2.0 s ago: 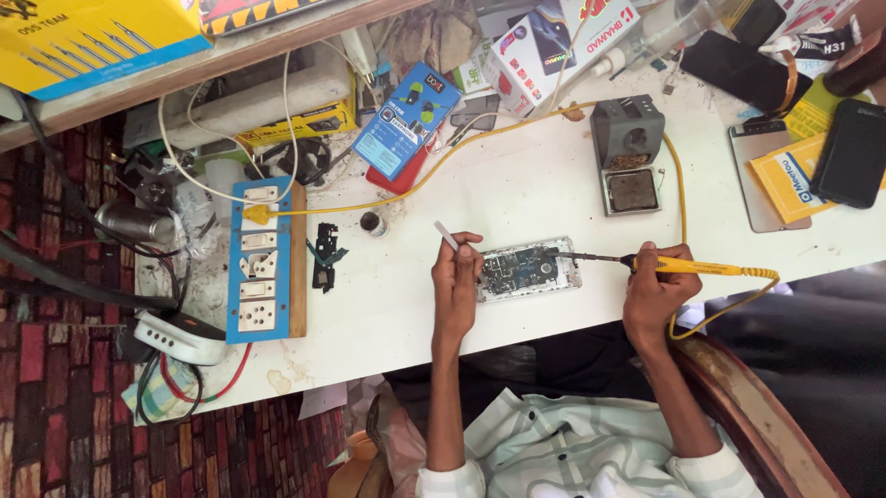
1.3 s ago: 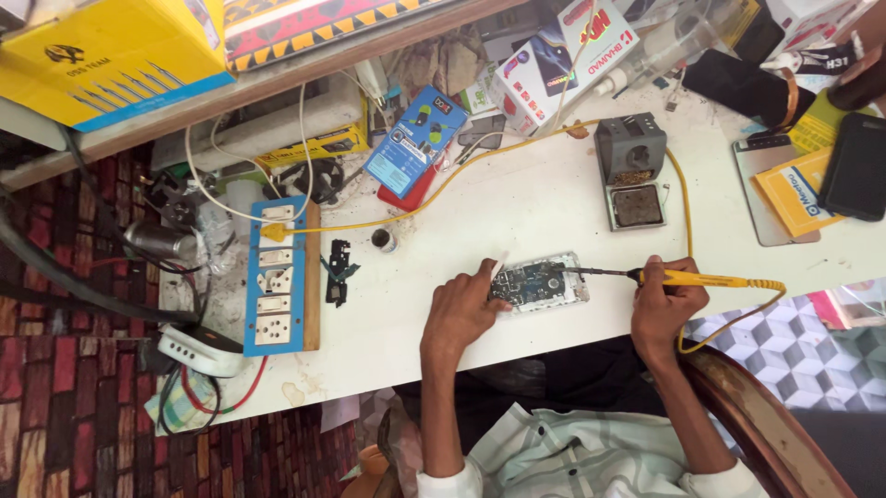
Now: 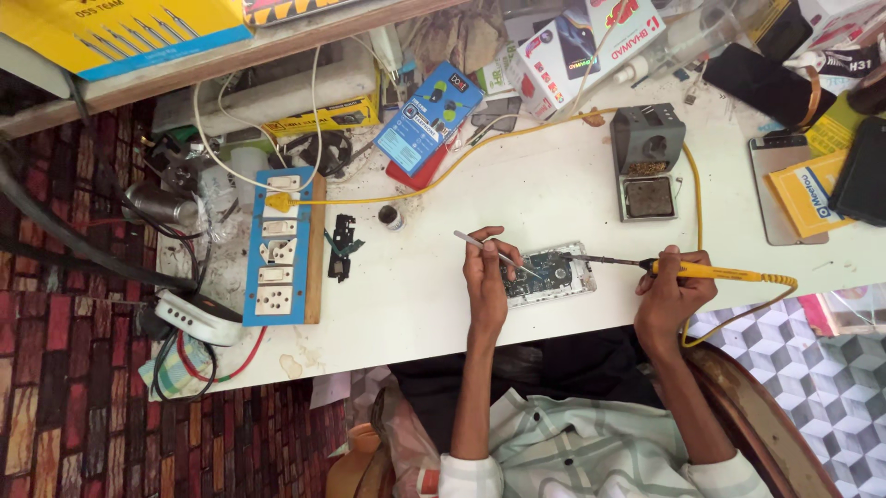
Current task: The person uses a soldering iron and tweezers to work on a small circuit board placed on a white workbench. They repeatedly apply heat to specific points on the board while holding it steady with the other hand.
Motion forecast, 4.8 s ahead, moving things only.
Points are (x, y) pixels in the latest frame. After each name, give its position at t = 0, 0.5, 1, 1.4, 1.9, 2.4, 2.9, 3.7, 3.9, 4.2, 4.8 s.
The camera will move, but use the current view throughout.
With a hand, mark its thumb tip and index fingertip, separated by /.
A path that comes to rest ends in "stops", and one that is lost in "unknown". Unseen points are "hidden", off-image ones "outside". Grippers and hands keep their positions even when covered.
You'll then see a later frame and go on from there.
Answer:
left hand: (489, 239)/(505, 232) (483, 249)/(495, 250) (495, 255)/(507, 255) stops

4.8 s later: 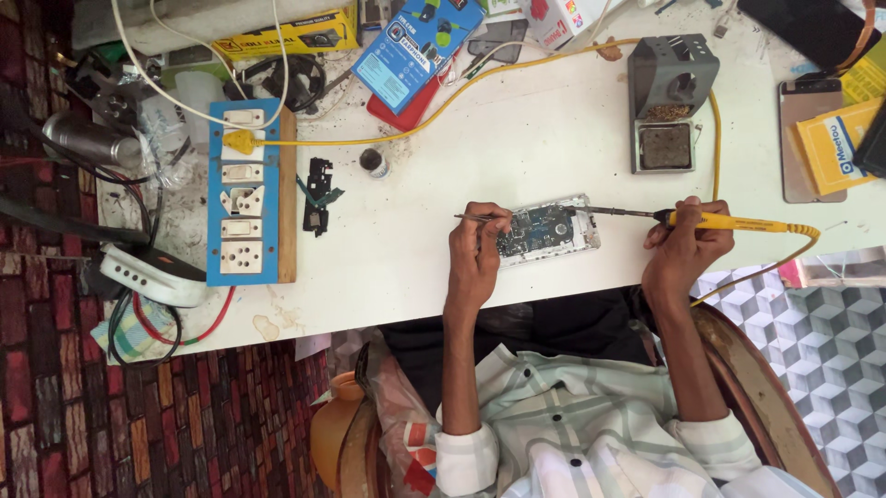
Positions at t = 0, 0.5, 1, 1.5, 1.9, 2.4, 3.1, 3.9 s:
yellow soldering iron: (703, 219) (699, 218) (700, 220) (687, 219) stops
right hand: (691, 199)/(684, 216) (689, 196)/(681, 217) (690, 197)/(683, 216) (671, 197)/(668, 217) (674, 199)/(671, 218) (673, 198)/(672, 218) (668, 205)/(673, 223) (667, 199)/(666, 218)

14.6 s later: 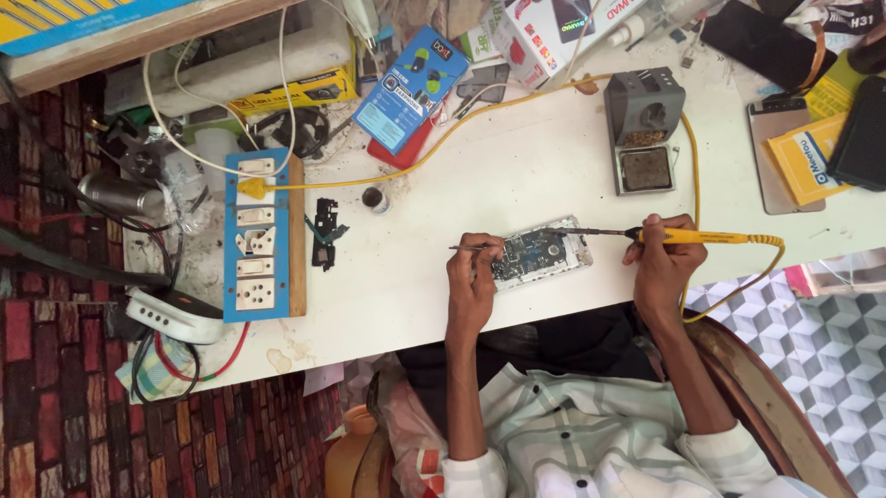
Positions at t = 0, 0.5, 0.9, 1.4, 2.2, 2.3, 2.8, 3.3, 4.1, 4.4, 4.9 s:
yellow soldering iron: (670, 235) (665, 238) (667, 239) (669, 239) (678, 235) (674, 231) (683, 229) (760, 235) (674, 235) (715, 226) (681, 233)
right hand: (653, 214)/(651, 232) (645, 220)/(647, 235) (650, 221)/(652, 236) (655, 218)/(655, 234) (665, 217)/(666, 227) (664, 221)/(669, 214) (665, 232)/(675, 214) (770, 220)/(764, 227) (678, 226)/(665, 224) (721, 204)/(706, 219) (672, 210)/(665, 227)

